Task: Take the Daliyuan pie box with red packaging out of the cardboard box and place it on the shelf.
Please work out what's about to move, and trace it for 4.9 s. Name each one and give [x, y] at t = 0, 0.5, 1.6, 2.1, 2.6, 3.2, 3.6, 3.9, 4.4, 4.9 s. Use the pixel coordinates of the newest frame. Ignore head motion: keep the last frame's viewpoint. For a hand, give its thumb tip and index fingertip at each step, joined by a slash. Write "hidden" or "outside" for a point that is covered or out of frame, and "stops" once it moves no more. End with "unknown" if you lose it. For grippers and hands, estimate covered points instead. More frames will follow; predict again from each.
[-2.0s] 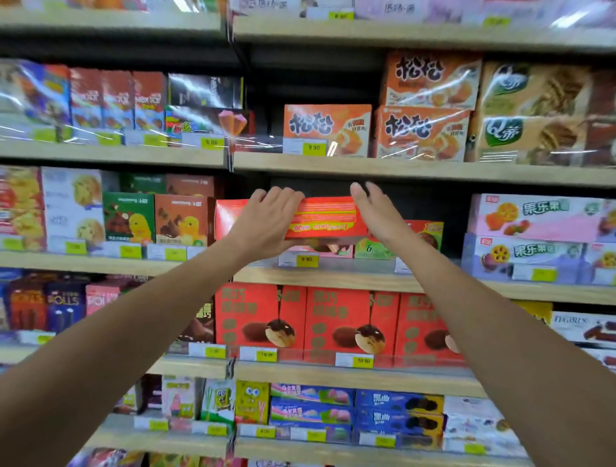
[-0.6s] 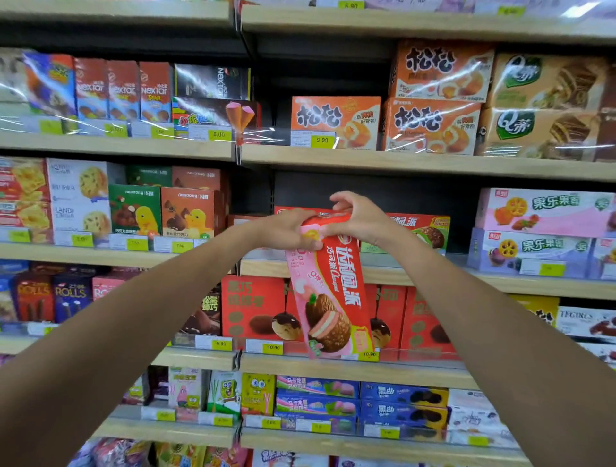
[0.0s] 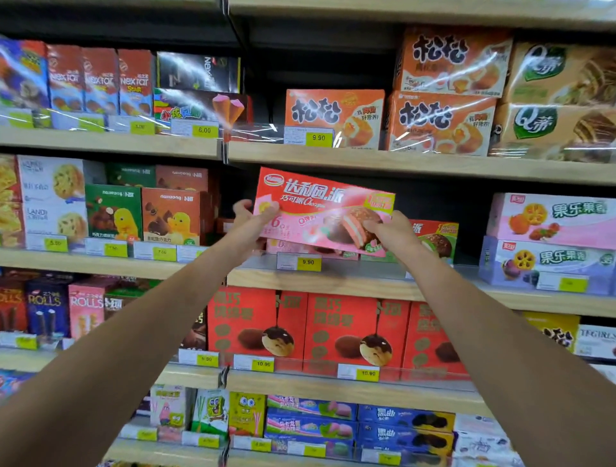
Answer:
red and pink Daliyuan pie box: [323, 212] [320, 240] [312, 239] stops
left hand: [278, 206]/[260, 207] [271, 236]/[270, 237] [280, 241]/[281, 231] [253, 401]/[257, 408] outside outside outside outside outside outside
right hand: [362, 221]/[371, 223] [362, 234]/[365, 234] [355, 237]/[348, 235] [287, 370]/[282, 376] outside outside outside outside outside outside

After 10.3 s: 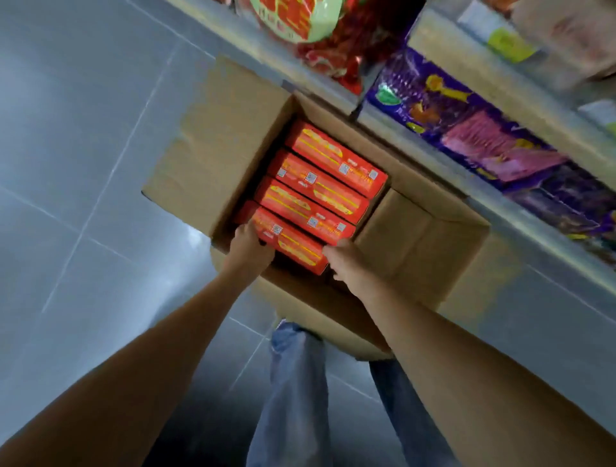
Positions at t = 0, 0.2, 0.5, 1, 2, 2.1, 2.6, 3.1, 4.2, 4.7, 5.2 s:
red and pink Daliyuan pie box: [284, 238] [287, 237] [290, 238] [330, 258] hidden hidden hidden hidden hidden hidden hidden
left hand: [272, 243]/[266, 228] [277, 228]/[251, 207] [274, 228]/[242, 209] [310, 243]/[290, 225] unknown
right hand: [324, 250]/[327, 244] [321, 257]/[333, 251] [316, 259]/[320, 255] [365, 274]/[370, 274] unknown

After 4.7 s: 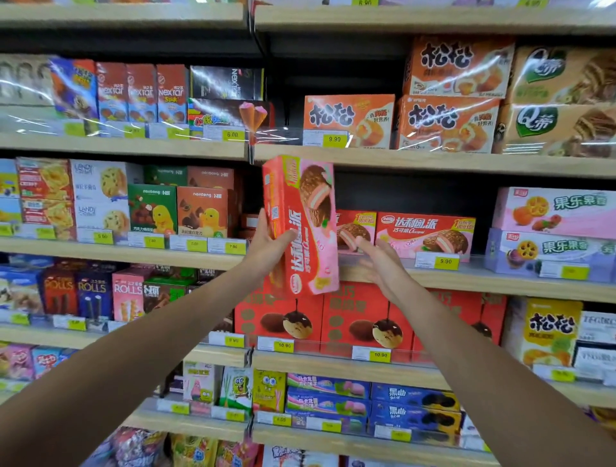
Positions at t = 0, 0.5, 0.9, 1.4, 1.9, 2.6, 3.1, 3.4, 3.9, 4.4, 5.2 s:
red and pink Daliyuan pie box: [302, 225] [307, 254] [336, 227] [342, 212] [332, 234] stops
left hand: [296, 228]/[275, 208] [314, 254]/[315, 215] [342, 214]/[350, 188] [345, 190]/[348, 173] [329, 221]/[327, 202] [326, 247]/[332, 242] [268, 435]/[270, 435] outside outside outside outside
right hand: [355, 235]/[369, 238] [349, 255]/[366, 215] [373, 223]/[387, 197] [376, 191]/[392, 176] [362, 217]/[377, 205] [363, 239]/[362, 245] [300, 416]/[300, 430] outside outside outside outside

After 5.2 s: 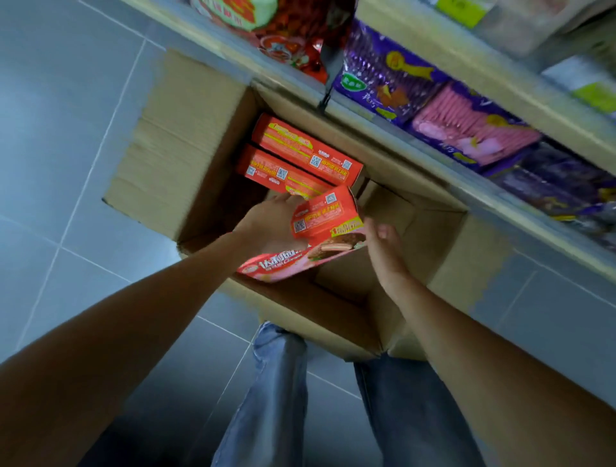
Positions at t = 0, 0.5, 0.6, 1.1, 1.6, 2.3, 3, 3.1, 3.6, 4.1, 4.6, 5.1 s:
red and pink Daliyuan pie box: [303, 236] [482, 264] hidden hidden hidden hidden hidden hidden hidden hidden hidden hidden
left hand: [311, 243]/[307, 200] [522, 188]/[428, 165] unknown
right hand: [366, 220]/[365, 229] outside/[550, 211] unknown

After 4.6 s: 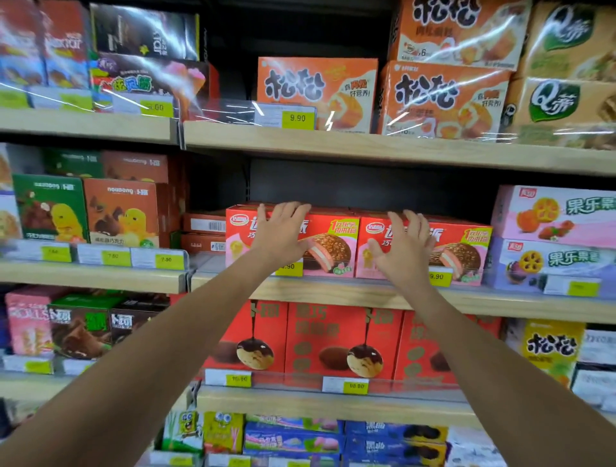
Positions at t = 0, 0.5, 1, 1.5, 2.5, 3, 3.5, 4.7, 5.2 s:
red and green Daliyuan pie box: outside outside outside outside outside outside outside [265, 333] [239, 274]
left hand: [313, 236]/[308, 201] [232, 342]/[233, 328] outside outside outside outside outside [274, 324]/[262, 293] [243, 309]/[248, 241]
right hand: [372, 240]/[390, 217] [259, 345]/[261, 349] outside outside outside outside outside [328, 246]/[323, 264] [308, 247]/[301, 260]

